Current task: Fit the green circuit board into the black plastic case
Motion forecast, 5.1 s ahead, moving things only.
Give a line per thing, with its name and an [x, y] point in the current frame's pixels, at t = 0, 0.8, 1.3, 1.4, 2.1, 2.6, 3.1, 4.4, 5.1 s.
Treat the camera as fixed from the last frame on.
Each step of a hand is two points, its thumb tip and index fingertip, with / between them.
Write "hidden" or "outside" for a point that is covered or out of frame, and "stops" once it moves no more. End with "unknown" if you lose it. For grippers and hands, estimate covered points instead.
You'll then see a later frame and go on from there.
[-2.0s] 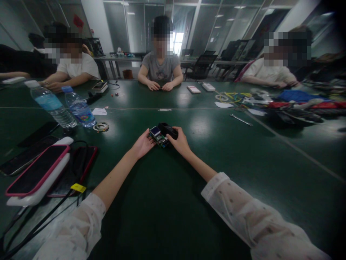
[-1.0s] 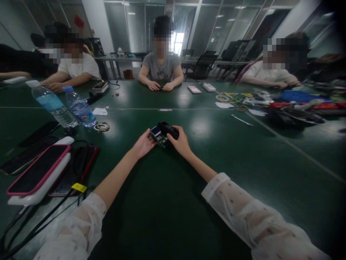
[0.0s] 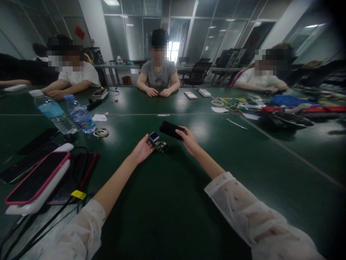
black plastic case: [172, 131] [161, 138] [157, 142] [157, 142] [157, 142] [157, 141] [160, 139] [166, 137] [167, 134]
right hand: [176, 130]/[176, 127] [163, 145]/[165, 136] [159, 149]/[158, 138] [159, 149]/[158, 137] [159, 149]/[158, 137] [159, 149]/[158, 137] [161, 146]/[162, 134] [167, 142]/[167, 134] [168, 140]/[170, 131]

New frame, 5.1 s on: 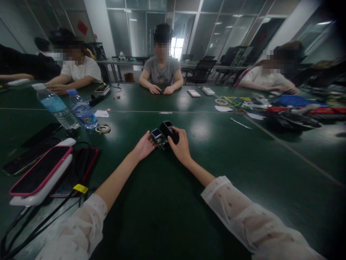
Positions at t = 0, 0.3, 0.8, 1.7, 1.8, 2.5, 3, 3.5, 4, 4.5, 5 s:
black plastic case: [170, 131] [169, 132] [166, 133] [161, 136] [160, 137] [161, 136] [160, 136] stops
right hand: [171, 137]/[173, 128] [170, 138]/[172, 128] [167, 139]/[169, 129] [163, 143]/[163, 131] [163, 144]/[163, 132] [163, 144]/[163, 132] [163, 144]/[162, 132] [161, 146]/[160, 135] stops

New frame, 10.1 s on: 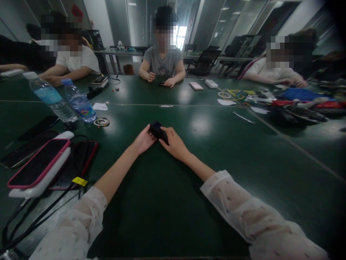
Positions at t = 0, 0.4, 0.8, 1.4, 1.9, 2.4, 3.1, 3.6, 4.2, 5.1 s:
black plastic case: [159, 132] [159, 132] [159, 132] [159, 132] [159, 133] [159, 133] [174, 123] [171, 128] [170, 128] [169, 125]
right hand: [162, 140]/[160, 128] [162, 140]/[160, 128] [162, 140]/[160, 128] [162, 140]/[160, 128] [162, 141]/[160, 128] [162, 141]/[160, 128] [173, 129]/[179, 117] [172, 133]/[172, 124] stops

